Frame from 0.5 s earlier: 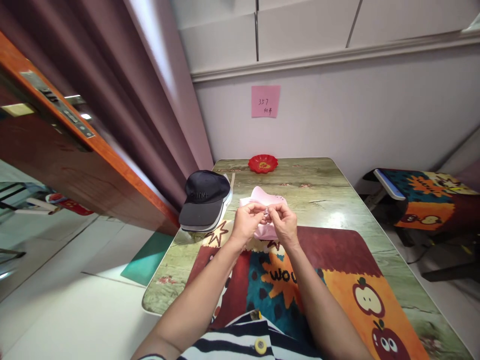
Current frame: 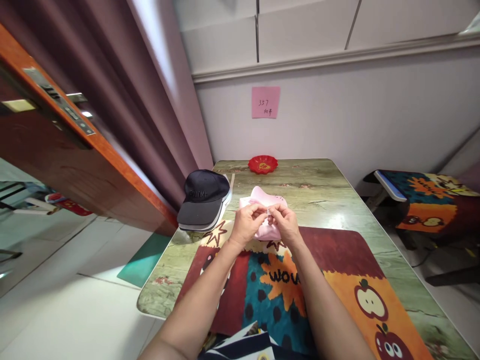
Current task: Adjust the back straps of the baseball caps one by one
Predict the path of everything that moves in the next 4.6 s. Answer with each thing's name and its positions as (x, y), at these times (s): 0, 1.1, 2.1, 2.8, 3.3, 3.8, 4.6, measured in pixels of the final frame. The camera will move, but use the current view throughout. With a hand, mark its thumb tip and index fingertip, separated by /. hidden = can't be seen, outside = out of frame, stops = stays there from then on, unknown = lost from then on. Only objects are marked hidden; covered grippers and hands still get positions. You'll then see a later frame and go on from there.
left hand: (268, 215)/(270, 212) (268, 221)/(272, 216) (270, 221)/(276, 216) (267, 222)/(275, 217) (267, 222)/(275, 215) (270, 222)/(267, 225) (265, 222)/(262, 223)
right hand: (269, 208)/(269, 215) (273, 214)/(273, 219) (272, 214)/(275, 221) (269, 220)/(271, 224) (269, 219)/(273, 223) (268, 219)/(271, 222) (264, 224)/(266, 216)

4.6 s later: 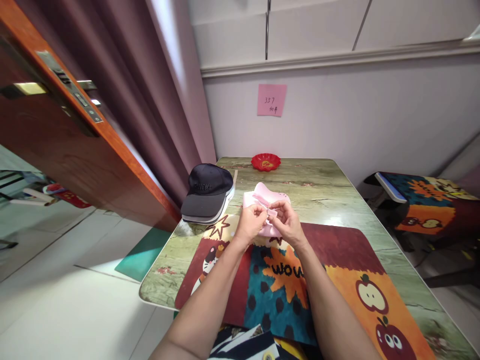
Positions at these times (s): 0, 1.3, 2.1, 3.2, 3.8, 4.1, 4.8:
left hand: (269, 215)/(266, 216) (252, 210)/(254, 210) (267, 209)/(265, 214) (267, 210)/(266, 213) (270, 216)/(276, 206) (270, 215)/(271, 215) (267, 216)/(270, 211)
right hand: (269, 216)/(271, 208) (272, 215)/(268, 207) (279, 209)/(279, 216) (282, 210)/(280, 216) (278, 213)/(277, 214) (272, 214)/(271, 216) (274, 213)/(272, 216)

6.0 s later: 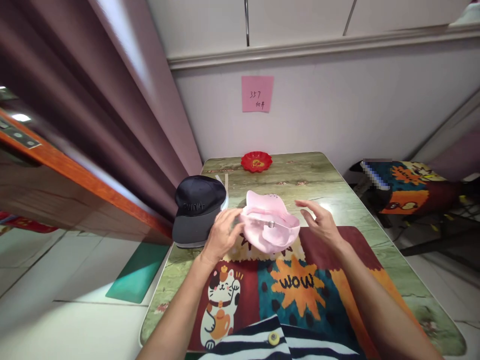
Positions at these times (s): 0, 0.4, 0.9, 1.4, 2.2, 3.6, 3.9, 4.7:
pink baseball cap: (269, 221) (273, 223) (268, 219) (265, 218) (266, 217) (286, 271) (298, 261) (330, 201)
left hand: (243, 224)/(245, 211) (241, 229)/(259, 218) (254, 244)/(268, 234) (264, 246)/(269, 227) (254, 233)/(263, 230) (262, 218)/(268, 223) (261, 220)/(262, 223) (272, 234)/(277, 225)
right hand: (303, 211)/(295, 203) (290, 223)/(289, 201) (290, 249)/(286, 238) (271, 243)/(272, 221) (274, 233)/(267, 234) (301, 211)/(279, 212) (308, 215)/(300, 220) (341, 173)/(338, 174)

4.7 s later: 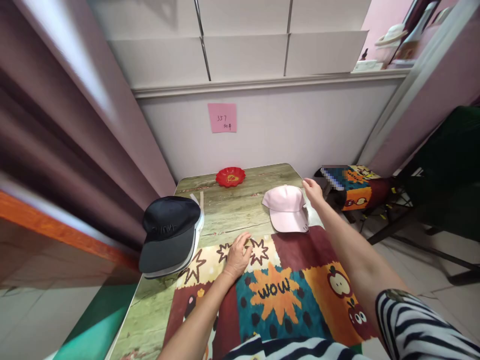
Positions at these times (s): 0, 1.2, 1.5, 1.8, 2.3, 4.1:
black baseball cap: (169, 232) (169, 232) (169, 232) (170, 235) (171, 235) (234, 240)
left hand: (249, 247)/(252, 237) (236, 250)/(240, 236) (171, 222)/(161, 210) (147, 221)/(150, 232) (151, 219)/(153, 234) (192, 231)/(210, 233)
right hand: (301, 182)/(301, 183) (280, 229)/(282, 214) (252, 243)/(252, 236) (237, 236)/(237, 235) (235, 237)/(234, 238) (260, 207)/(254, 204)

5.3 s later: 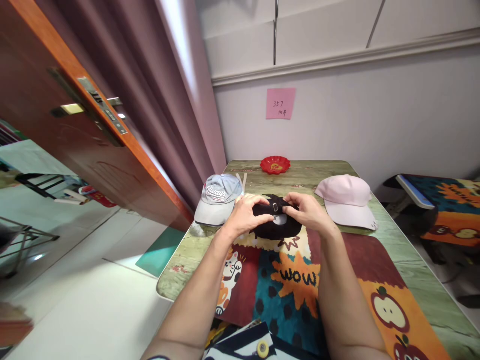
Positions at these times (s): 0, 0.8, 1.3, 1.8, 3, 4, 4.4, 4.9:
black baseball cap: (276, 218) (272, 217) (274, 217) (273, 217) (271, 217) (270, 218) stops
left hand: (273, 218)/(270, 208) (265, 201)/(267, 205) (270, 206)/(275, 200) (267, 204)/(262, 197) (271, 208)/(266, 199) (271, 213)/(261, 209) (266, 208)/(262, 212) (255, 203)/(253, 206)
right hand: (285, 208)/(284, 210) (268, 201)/(271, 204) (269, 199)/(271, 204) (279, 198)/(274, 200) (269, 200)/(278, 215) (268, 197)/(275, 209) (260, 220)/(259, 203) (263, 213)/(263, 206)

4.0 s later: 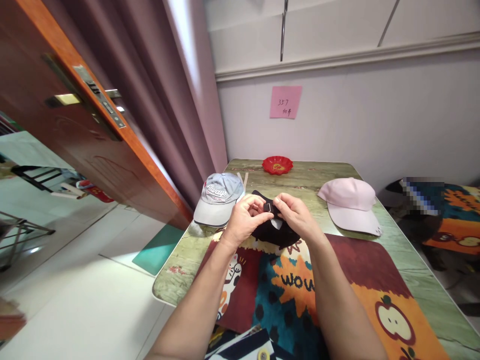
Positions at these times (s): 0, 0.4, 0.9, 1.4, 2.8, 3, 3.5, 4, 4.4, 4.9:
left hand: (276, 216)/(265, 211) (271, 211)/(267, 214) (259, 205)/(256, 207) (271, 211)/(268, 213) (268, 208)/(263, 214) (263, 198)/(264, 211) (274, 220)/(277, 212) (274, 212)/(268, 210) stops
right hand: (273, 199)/(279, 211) (264, 224)/(264, 205) (267, 216)/(267, 208) (272, 218)/(267, 204) (267, 212)/(263, 207) (271, 209)/(269, 211) (280, 205)/(276, 206) (279, 202)/(284, 210) (277, 200)/(278, 209) (277, 205)/(281, 214)

